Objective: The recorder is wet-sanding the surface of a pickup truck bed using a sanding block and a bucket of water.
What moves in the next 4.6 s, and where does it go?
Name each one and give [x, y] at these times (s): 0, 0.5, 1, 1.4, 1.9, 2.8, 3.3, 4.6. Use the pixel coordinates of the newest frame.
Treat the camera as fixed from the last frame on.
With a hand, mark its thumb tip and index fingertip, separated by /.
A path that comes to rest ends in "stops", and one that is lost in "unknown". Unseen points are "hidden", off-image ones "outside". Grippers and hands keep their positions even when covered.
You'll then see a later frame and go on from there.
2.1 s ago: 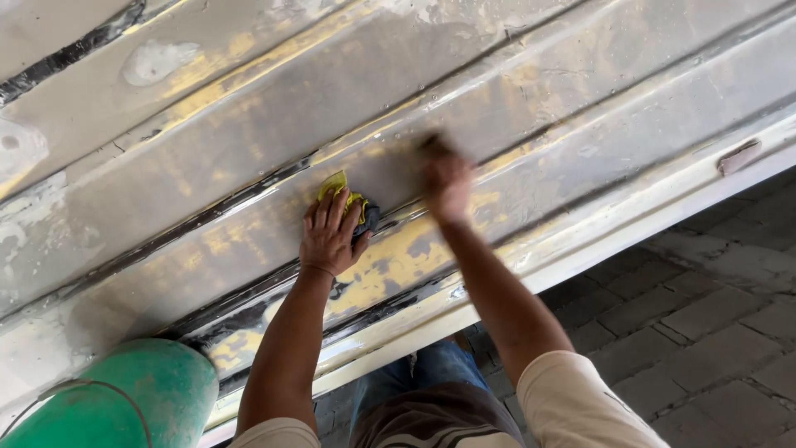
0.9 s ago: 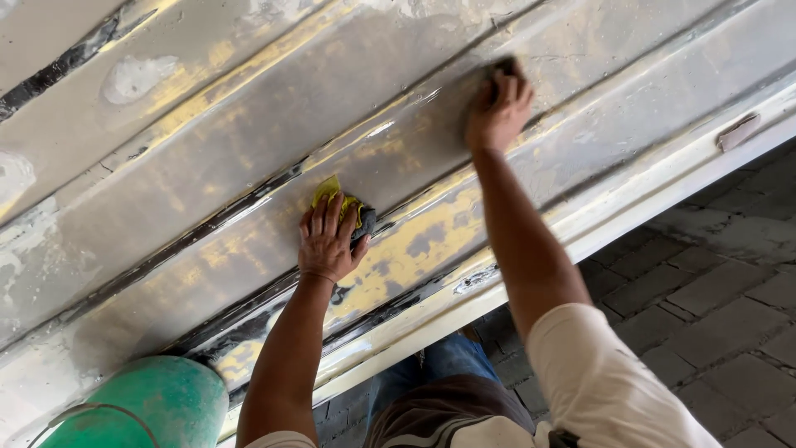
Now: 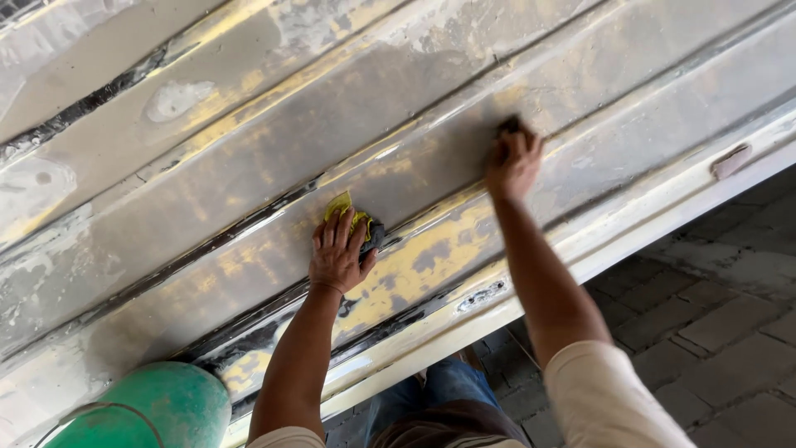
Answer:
dark sanding block: [510, 128] [470, 143] [436, 184] [466, 181] [486, 164] [476, 174] [500, 160] [473, 124]
right hand: [499, 142]/[504, 136] [464, 159]/[464, 160] [435, 195]/[432, 196] [458, 186]/[455, 180] [481, 175]/[487, 158] [472, 187]/[465, 175] [486, 174]/[484, 164] [462, 148]/[464, 134]

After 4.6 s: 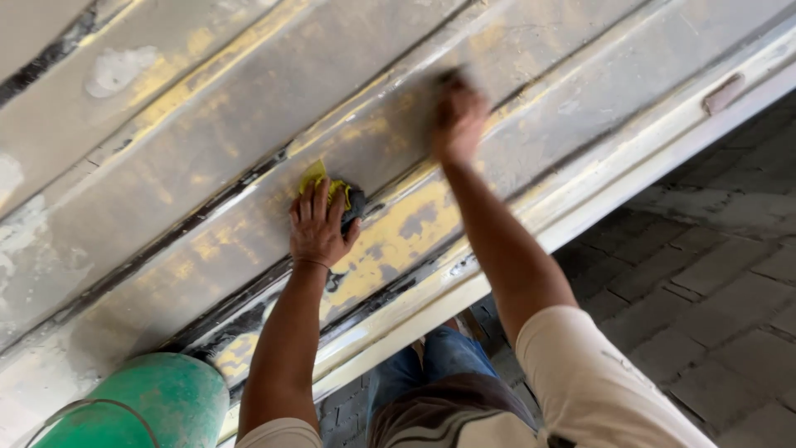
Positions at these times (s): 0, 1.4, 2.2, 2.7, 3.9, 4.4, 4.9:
dark sanding block: [451, 81] [339, 129] [472, 134] [464, 133] [358, 199] [354, 212] [366, 205]
yellow and grey rag: [327, 190] [331, 188] [453, 83] [316, 201] [249, 223] stops
left hand: [360, 221]/[344, 191] [360, 219]/[346, 188] [470, 114]/[466, 82] [350, 208]/[333, 197] [285, 223]/[257, 211] [289, 225]/[262, 211] [291, 223]/[264, 210]
right hand: [441, 109]/[442, 93] [349, 153]/[335, 131] [439, 154]/[467, 126] [452, 149]/[459, 135] [362, 214]/[346, 204] [357, 229]/[342, 216] [363, 223]/[354, 210]

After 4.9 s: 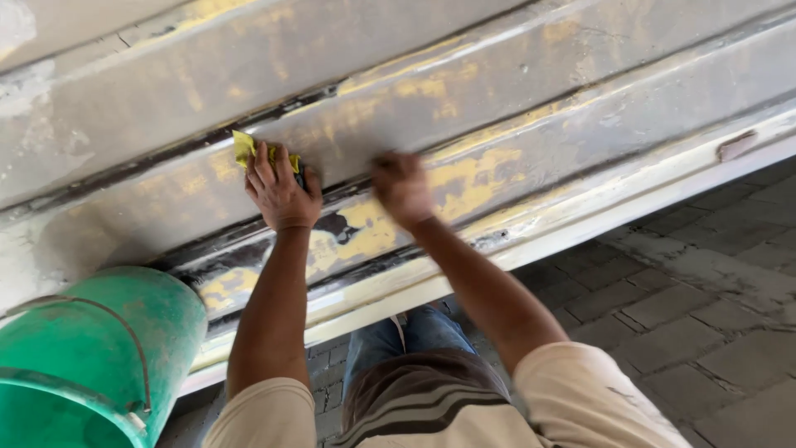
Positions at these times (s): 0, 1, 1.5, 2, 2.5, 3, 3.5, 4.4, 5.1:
dark sanding block: [386, 165] [352, 176] [348, 176] [334, 158] [339, 161] [335, 162] [342, 162] [399, 125] [348, 144]
right hand: [378, 183]/[373, 168] [351, 192]/[349, 182] [352, 193]/[342, 180] [358, 166]/[337, 152] [361, 175]/[341, 164] [348, 178]/[333, 170] [364, 178]/[343, 170] [404, 151]/[395, 139] [351, 163]/[346, 147]

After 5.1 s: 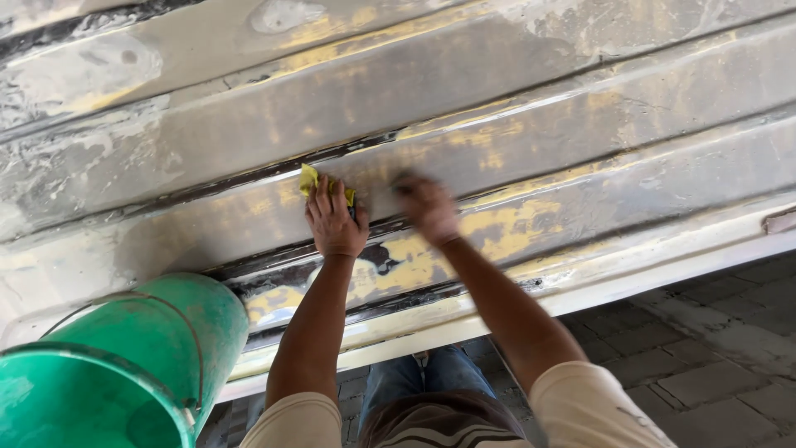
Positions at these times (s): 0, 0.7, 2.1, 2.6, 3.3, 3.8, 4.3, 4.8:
dark sanding block: [405, 183] [547, 155] [557, 183] [534, 198] [438, 209] [457, 205] [504, 183] [548, 192]
yellow and grey rag: [323, 188] [325, 203] [519, 155] [318, 224] [402, 193] [394, 223] stops
left hand: [358, 203]/[337, 180] [352, 220]/[326, 201] [515, 175]/[537, 155] [342, 238]/[325, 221] [419, 223]/[408, 194] [412, 248]/[397, 223] stops
right hand: [406, 200]/[403, 185] [529, 171]/[540, 154] [544, 190]/[555, 181] [516, 203]/[530, 192] [453, 221]/[454, 209] [454, 225]/[454, 212] [499, 197]/[503, 184] [537, 205]/[535, 195]

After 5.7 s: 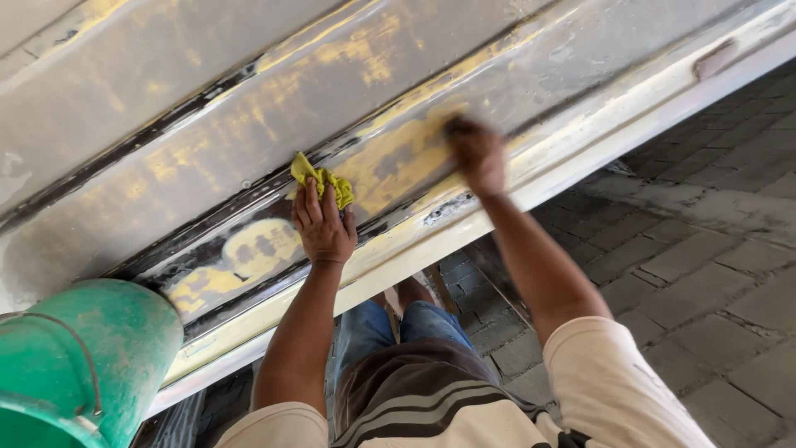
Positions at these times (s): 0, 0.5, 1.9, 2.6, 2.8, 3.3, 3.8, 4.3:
dark sanding block: [456, 128] [438, 131] [471, 56] [344, 144] [457, 73] [474, 60] [464, 69] [464, 70]
right hand: [457, 145]/[454, 142] [433, 142]/[426, 139] [467, 75]/[468, 53] [355, 151]/[344, 140] [437, 102]/[434, 81] [469, 69]/[472, 53] [456, 88]/[449, 68] [455, 88]/[456, 69]

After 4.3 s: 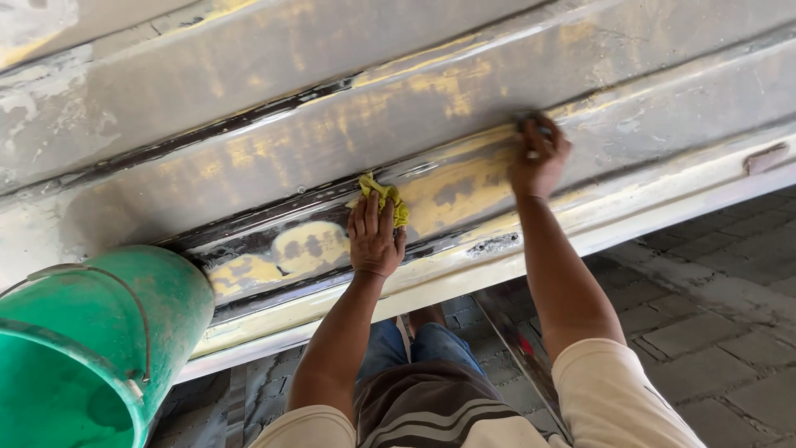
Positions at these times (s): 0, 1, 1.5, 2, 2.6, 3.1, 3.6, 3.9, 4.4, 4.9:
dark sanding block: [531, 124] [435, 154] [470, 164] [461, 172] [367, 208] [377, 218] [374, 229] [369, 229] [330, 229] [330, 205]
yellow and grey rag: [382, 200] [378, 206] [319, 221] [353, 227] [363, 288] stops
left hand: [400, 227]/[388, 199] [399, 232]/[388, 205] [361, 227]/[317, 205] [365, 245]/[344, 220] [357, 208]/[362, 202] [366, 222]/[365, 207] [365, 243]/[358, 238] [391, 269]/[358, 252] [365, 261]/[317, 251] [351, 238]/[320, 232]
right hand: [518, 138]/[524, 122] [427, 163]/[427, 152] [463, 172]/[483, 151] [458, 175]/[478, 160] [376, 214]/[382, 186] [391, 216]/[385, 197] [382, 218]/[387, 204] [374, 215]/[383, 205] [358, 231]/[334, 182] [335, 201]/[319, 172]

